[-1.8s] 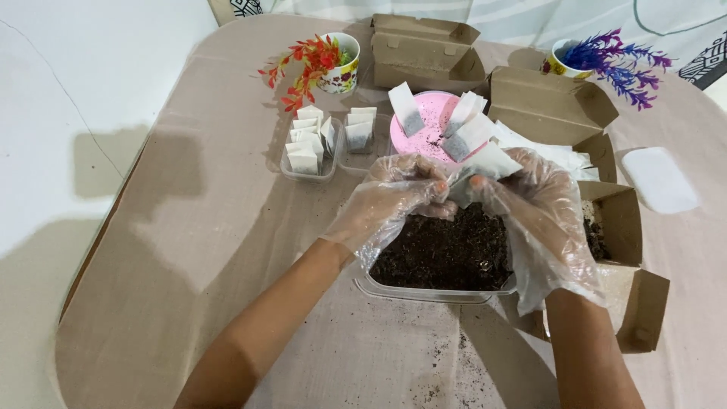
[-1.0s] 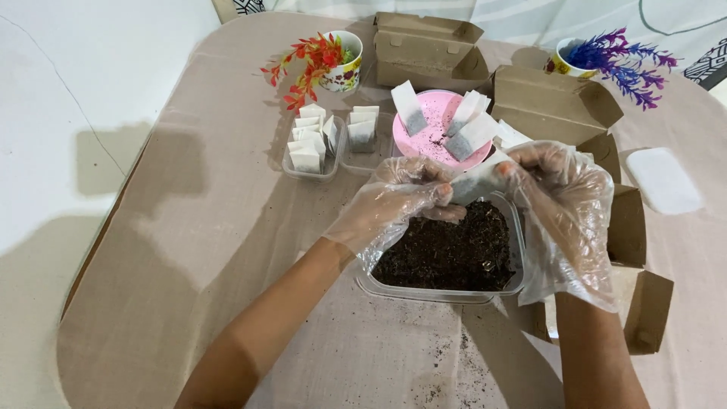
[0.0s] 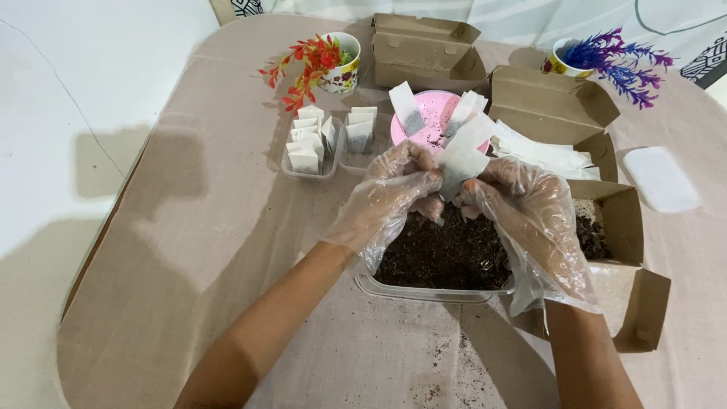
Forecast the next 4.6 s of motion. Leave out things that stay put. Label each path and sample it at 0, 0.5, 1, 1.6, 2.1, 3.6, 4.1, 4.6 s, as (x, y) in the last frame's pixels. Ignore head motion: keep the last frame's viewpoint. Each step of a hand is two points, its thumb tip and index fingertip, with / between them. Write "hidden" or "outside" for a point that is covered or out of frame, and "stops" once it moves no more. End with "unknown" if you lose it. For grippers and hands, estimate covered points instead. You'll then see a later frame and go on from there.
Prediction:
filled white tea bag: (460, 165) (449, 164) (462, 156) (470, 166) (426, 167) (460, 172) (477, 200) (466, 201)
left hand: (432, 175)/(434, 170) (450, 183)/(450, 162) (449, 177)/(438, 162) (461, 187)/(451, 178) (390, 150)/(416, 141) (444, 204)/(458, 179) (434, 185)/(437, 166) (433, 170)/(435, 172)
right hand: (466, 183)/(470, 181) (460, 182)/(460, 181) (465, 177)/(483, 157) (482, 166)/(473, 167) (437, 182)/(441, 164) (472, 178)/(492, 172) (503, 186)/(501, 186) (491, 184)/(480, 179)

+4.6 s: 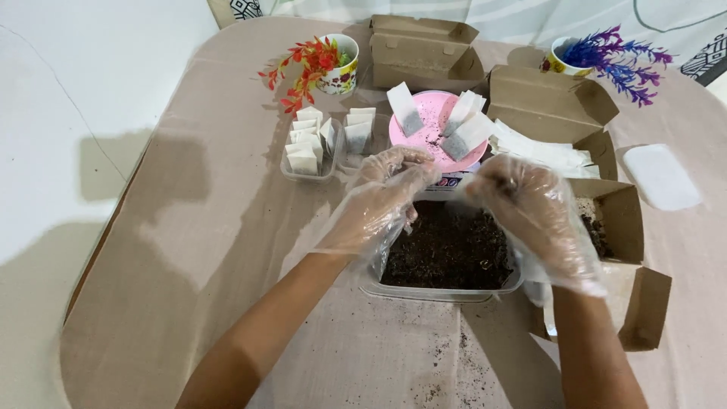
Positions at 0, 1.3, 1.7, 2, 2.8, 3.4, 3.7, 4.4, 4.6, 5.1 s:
filled white tea bag: (463, 198) (456, 227) (456, 210) (450, 188) (433, 104) stops
left hand: (431, 168)/(434, 170) (435, 181)/(444, 170) (443, 199)/(450, 188) (442, 203)/(447, 192) (422, 202)/(413, 213) (419, 184)/(407, 199) (418, 171)/(420, 192) (471, 244)/(463, 250) (447, 230)/(455, 227) (432, 180)/(427, 209)
right hand: (489, 181)/(478, 176) (470, 213)/(461, 211) (445, 223)/(436, 214) (441, 203)/(442, 184) (447, 95)/(439, 83) (451, 121)/(437, 121) (442, 205)/(424, 207) (458, 93)/(464, 69) (478, 122)/(475, 113) (506, 159)/(516, 151)

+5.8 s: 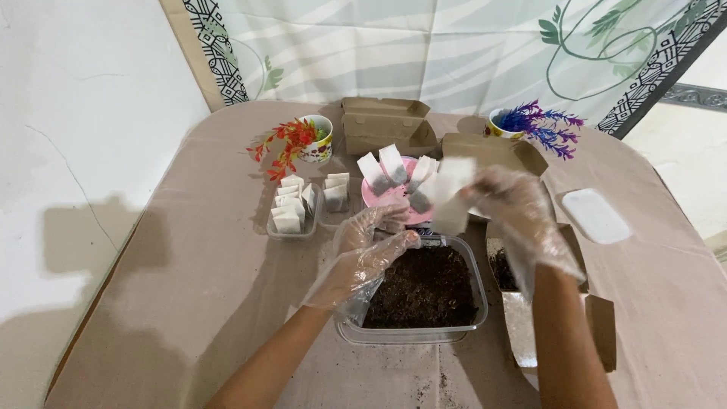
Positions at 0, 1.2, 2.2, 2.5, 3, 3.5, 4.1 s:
empty white tea bag: (450, 199) (412, 231) (395, 214) (392, 209) (402, 225) (387, 223) (415, 214)
bunch of empty white tea bags: (456, 189) (429, 203) (473, 191) (489, 199) hidden hidden hidden
left hand: (408, 226)/(404, 217) (399, 224)/(398, 224) (386, 223)/(388, 212) (387, 220)/(377, 201) (392, 220)/(375, 184) (376, 209)/(352, 182) (384, 215)/(371, 196)
right hand: (467, 193)/(462, 193) (438, 206)/(438, 204) (476, 184)/(481, 183) (497, 190)/(495, 187) (408, 236)/(407, 225) (415, 242)/(405, 239) (404, 225)/(406, 212)

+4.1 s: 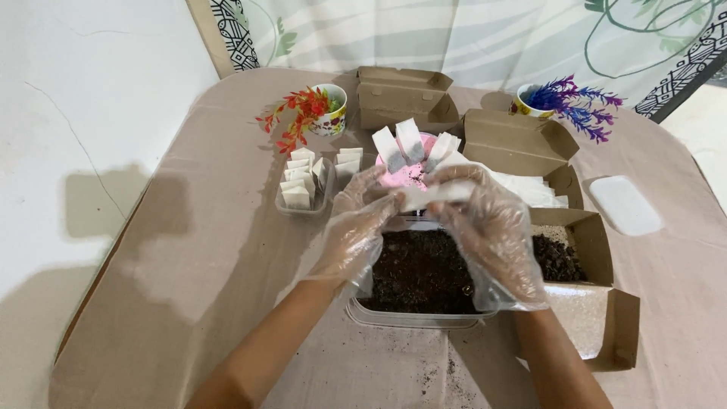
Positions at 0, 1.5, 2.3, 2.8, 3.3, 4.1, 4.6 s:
empty white tea bag: (434, 194) (424, 196) (419, 199) (417, 208) (429, 230) (436, 205) (427, 206)
left hand: (400, 194)/(386, 173) (356, 202)/(403, 190) (370, 189)/(412, 192) (391, 202)/(390, 203) (427, 226)/(434, 226) (423, 224)/(421, 217) (411, 207)/(421, 198)
right hand: (423, 206)/(425, 192) (422, 200)/(432, 202) (426, 205)/(435, 204) (421, 239)/(418, 220) (443, 211)/(439, 200) (464, 198)/(463, 193) (424, 217)/(433, 209)

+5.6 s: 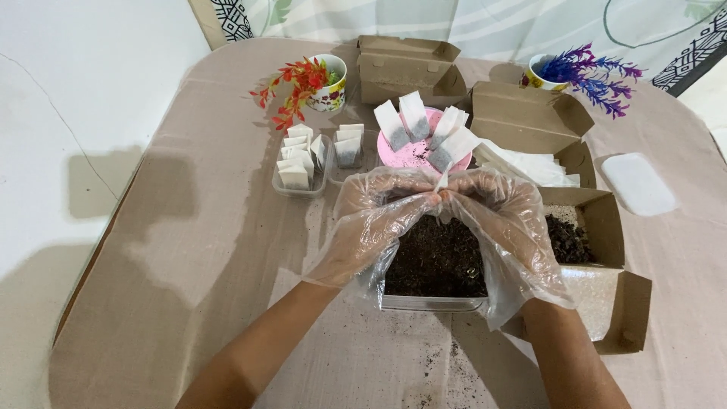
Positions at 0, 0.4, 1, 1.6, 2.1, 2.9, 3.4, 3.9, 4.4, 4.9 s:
left hand: (380, 182)/(427, 170) (434, 204)/(440, 189) (438, 200)/(436, 185) (437, 202)/(437, 180) (402, 187)/(429, 176) (383, 176)/(422, 182) (409, 192)/(418, 177) (425, 199)/(431, 185) (435, 201)/(432, 169) (403, 204)/(421, 159)
right hand: (446, 191)/(443, 195) (443, 196)/(449, 186) (445, 189)/(448, 194) (446, 185)/(448, 194) (446, 189)/(451, 196) (436, 189)/(448, 193) (441, 190)/(446, 194) (431, 202)/(443, 194) (440, 194)/(452, 187) (471, 195)/(464, 181)

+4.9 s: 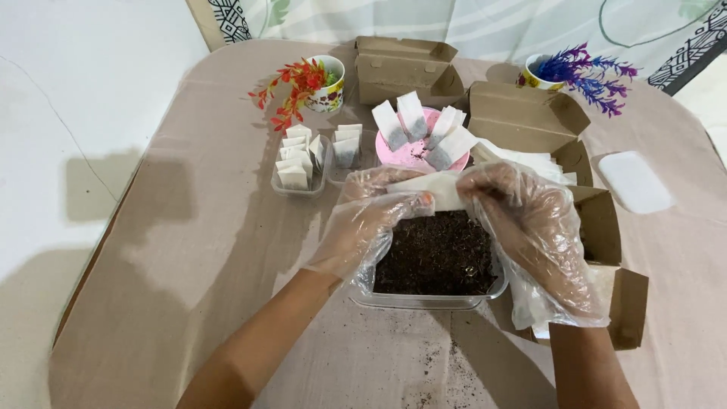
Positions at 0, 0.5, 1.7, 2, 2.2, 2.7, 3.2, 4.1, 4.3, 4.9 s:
empty white tea bag: (432, 191) (437, 183) (435, 187) (417, 172) (411, 172) (410, 172) (410, 172) (418, 179) (422, 183) (437, 207)
left hand: (401, 202)/(419, 158) (410, 206)/(423, 170) (411, 191)/(393, 184) (391, 175)/(397, 171) (400, 177)/(395, 175) (395, 176)/(390, 175) (397, 172)/(390, 175) (394, 181)/(393, 178) (392, 180)/(393, 176) (408, 206)/(422, 204)
right hand: (469, 193)/(462, 179) (455, 200)/(463, 175) (450, 212)/(451, 209) (455, 225)/(438, 223) (446, 250)/(436, 247) (418, 262)/(406, 246) (397, 254)/(396, 239) (419, 245)/(415, 246) (440, 235)/(425, 225) (472, 209)/(458, 200)

